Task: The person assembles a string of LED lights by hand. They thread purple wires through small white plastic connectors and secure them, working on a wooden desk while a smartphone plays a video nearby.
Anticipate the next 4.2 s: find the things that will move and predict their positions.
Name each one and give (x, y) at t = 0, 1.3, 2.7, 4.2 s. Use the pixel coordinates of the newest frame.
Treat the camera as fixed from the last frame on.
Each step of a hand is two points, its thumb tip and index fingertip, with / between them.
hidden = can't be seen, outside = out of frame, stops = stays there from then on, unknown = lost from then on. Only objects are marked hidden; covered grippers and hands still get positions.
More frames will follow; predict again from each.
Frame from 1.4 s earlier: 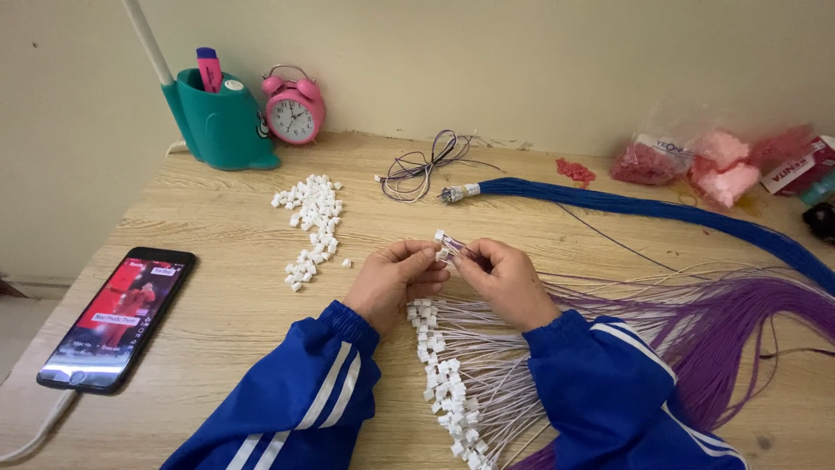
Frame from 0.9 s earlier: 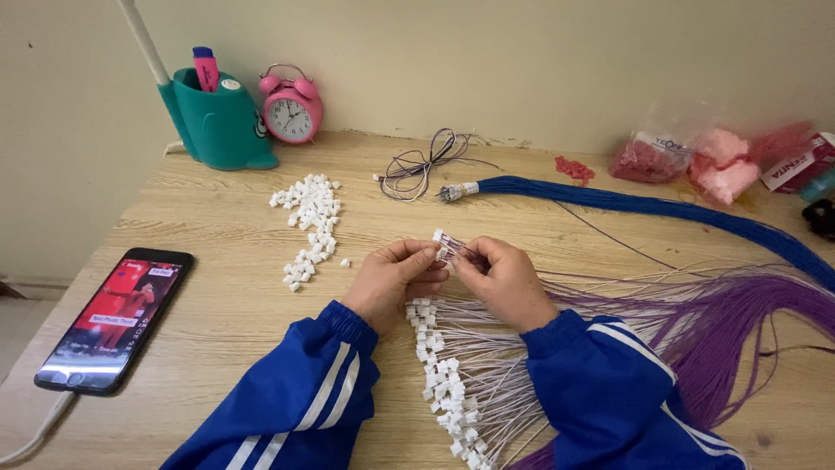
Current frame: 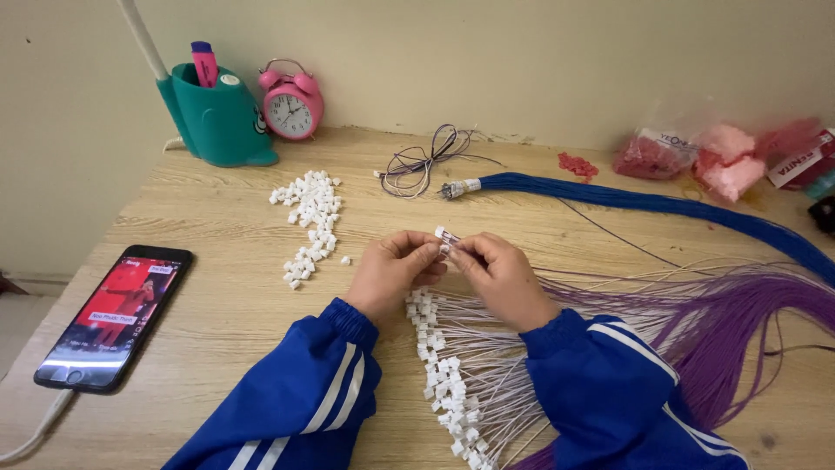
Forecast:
left hand: (438, 246)/(440, 241) (435, 265)/(438, 259) (437, 257)/(438, 253) (438, 262)/(438, 249)
right hand: (452, 253)/(451, 254) (452, 272)/(449, 261) (460, 263)/(459, 260) (458, 266)/(460, 264)

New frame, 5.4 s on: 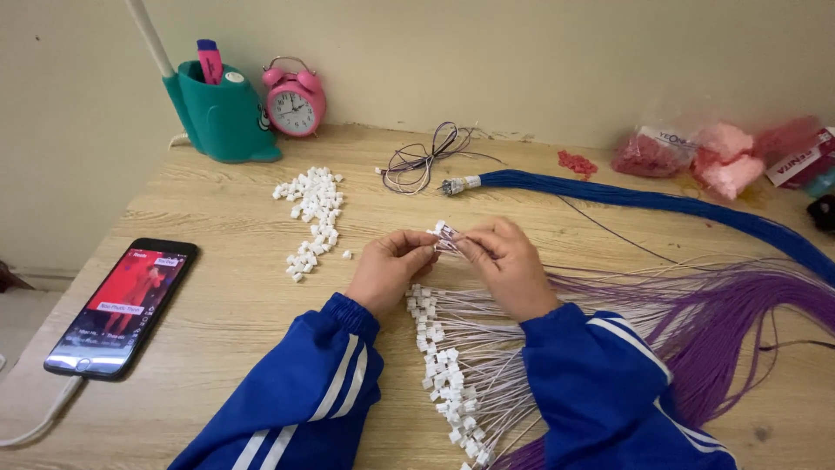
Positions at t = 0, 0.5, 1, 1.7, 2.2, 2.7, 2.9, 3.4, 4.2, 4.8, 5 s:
right hand: (458, 240)/(455, 238) (450, 291)/(449, 286) (459, 267)/(456, 266) (463, 253)/(456, 257) (457, 261)/(456, 258) (457, 261)/(455, 255) (456, 262)/(455, 258) (455, 264)/(455, 261) stops

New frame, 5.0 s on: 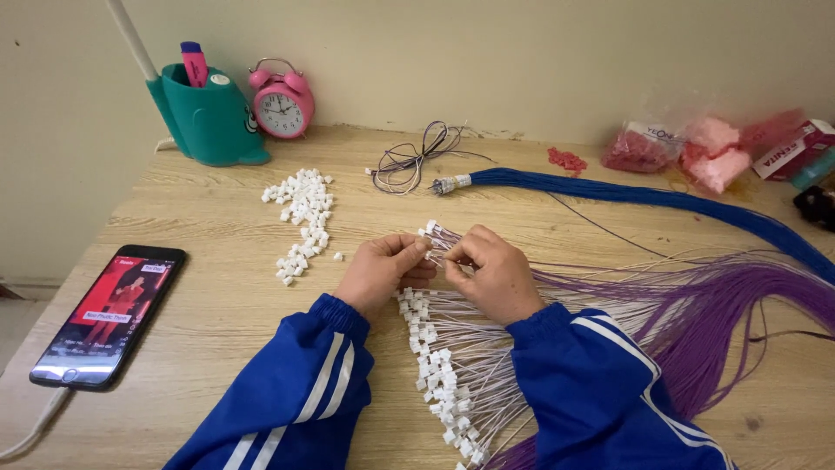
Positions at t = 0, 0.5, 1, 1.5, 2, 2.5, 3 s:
left hand: (425, 244)/(429, 247) (428, 246)/(430, 248) (434, 248)/(435, 248) (423, 243)/(424, 240) (419, 248)/(423, 237) (426, 236)/(442, 243) (433, 264)/(438, 261)
right hand: (446, 263)/(452, 265) (446, 266)/(450, 269) (440, 264)/(445, 270) (439, 265)/(437, 260) (453, 300)/(457, 293) (447, 280)/(460, 276) (450, 284)/(452, 274)

